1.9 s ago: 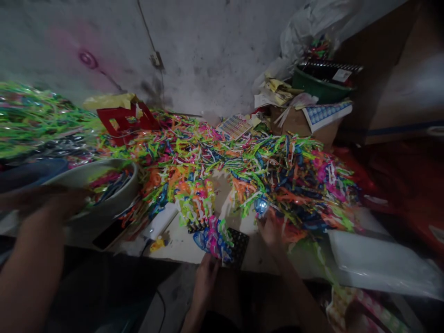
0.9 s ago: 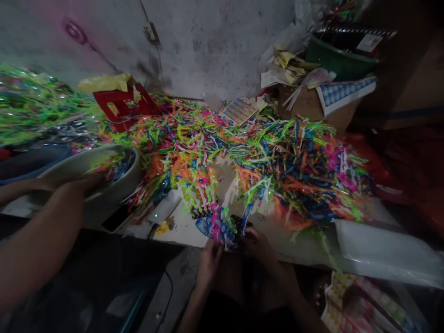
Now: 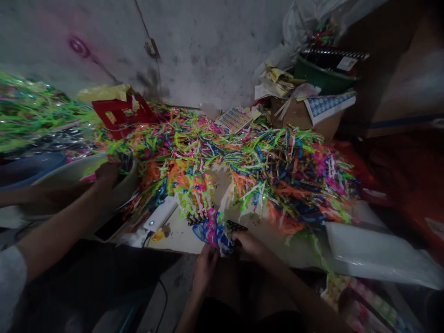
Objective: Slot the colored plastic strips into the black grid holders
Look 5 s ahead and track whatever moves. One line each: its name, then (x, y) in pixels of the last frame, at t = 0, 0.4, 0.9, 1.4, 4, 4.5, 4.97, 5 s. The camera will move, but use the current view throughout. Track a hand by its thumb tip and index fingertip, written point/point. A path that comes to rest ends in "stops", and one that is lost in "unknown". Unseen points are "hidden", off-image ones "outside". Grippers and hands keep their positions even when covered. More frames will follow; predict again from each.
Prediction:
blue and white plastic strip: hidden (255, 200) (249, 208) (251, 224) hidden hidden hidden hidden
green plastic strip: hidden hidden hidden hidden hidden (242, 200) (230, 220) (230, 221)
right hand: (236, 248)/(233, 247) (254, 211)/(254, 210) (246, 224)/(247, 225) (242, 239)/(240, 238) unknown

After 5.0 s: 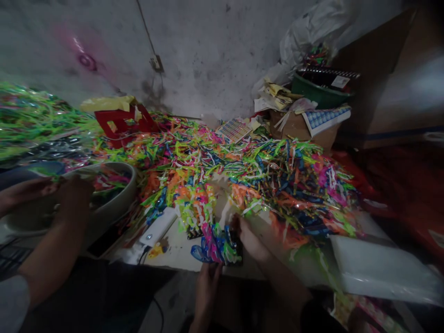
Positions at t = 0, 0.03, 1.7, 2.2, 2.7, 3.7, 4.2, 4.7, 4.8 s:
left hand: (220, 263)/(218, 262) (220, 263)/(218, 262) (220, 265)/(217, 268) (221, 265)/(217, 267) (221, 264)/(217, 266) (222, 264)/(219, 263) (221, 268)/(213, 263) (260, 266)/(263, 256) (258, 249)/(260, 242)

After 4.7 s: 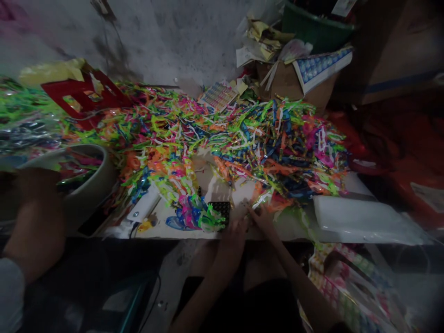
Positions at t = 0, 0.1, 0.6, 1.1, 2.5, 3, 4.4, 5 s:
green and white plastic strip: (262, 201) (263, 201) (264, 200) (283, 206) (277, 217) (287, 230) (271, 235) (245, 330)
left hand: (241, 230)/(245, 221) (241, 216)/(244, 209) (237, 203)/(240, 203) (261, 203)/(262, 203) (247, 240)/(251, 232) (242, 243)/(247, 236) (251, 258)/(254, 251) outside

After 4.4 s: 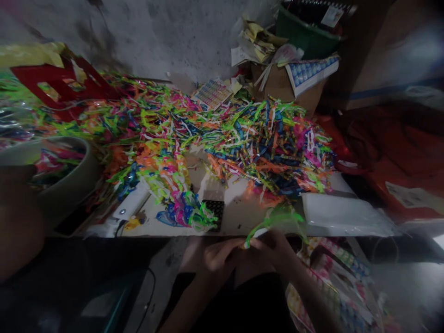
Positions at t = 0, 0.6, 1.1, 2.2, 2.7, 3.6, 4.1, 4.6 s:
black grid holder with colored strips: (204, 214) (204, 214) (204, 214) (204, 214) (204, 214) (202, 214) (212, 218) (213, 217)
green and white plastic strip: (262, 228) (236, 321) (221, 330) (250, 289) (210, 316) (233, 202) (235, 207) (230, 189)
left hand: (243, 250)/(246, 244) outside outside (258, 314)/(262, 319) (222, 286)/(224, 260) (194, 249)/(189, 235) (213, 229)/(210, 234) (217, 232)/(213, 231)
right hand: (251, 240)/(251, 239) outside outside (257, 319)/(252, 309) (232, 293)/(219, 267) (220, 218)/(222, 218) (223, 227)/(225, 226) (220, 206)/(221, 206)

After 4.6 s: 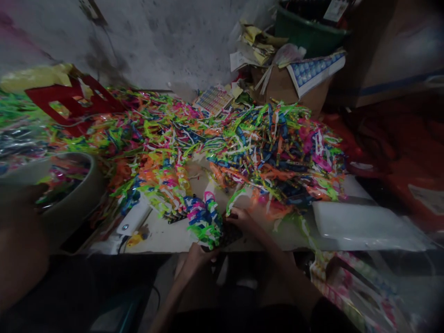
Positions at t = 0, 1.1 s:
green and white plastic strip: (234, 200) (229, 226)
right hand: (224, 219)/(226, 218) (230, 243)/(224, 241)

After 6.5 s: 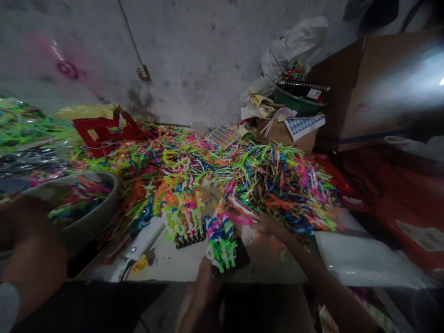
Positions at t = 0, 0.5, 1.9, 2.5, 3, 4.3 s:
black grid holder with colored strips: (229, 253) (207, 263) (206, 259) (208, 260) (205, 265) (205, 266)
pink plastic strip: (242, 218) (243, 229) (229, 244) stops
left hand: (224, 269)/(219, 252) (203, 279)/(196, 270) (205, 274)/(197, 266) (205, 272)/(197, 265) (199, 280)/(194, 269) (198, 281)/(193, 271)
right hand: (253, 228)/(258, 232) (254, 248)/(248, 247) unknown

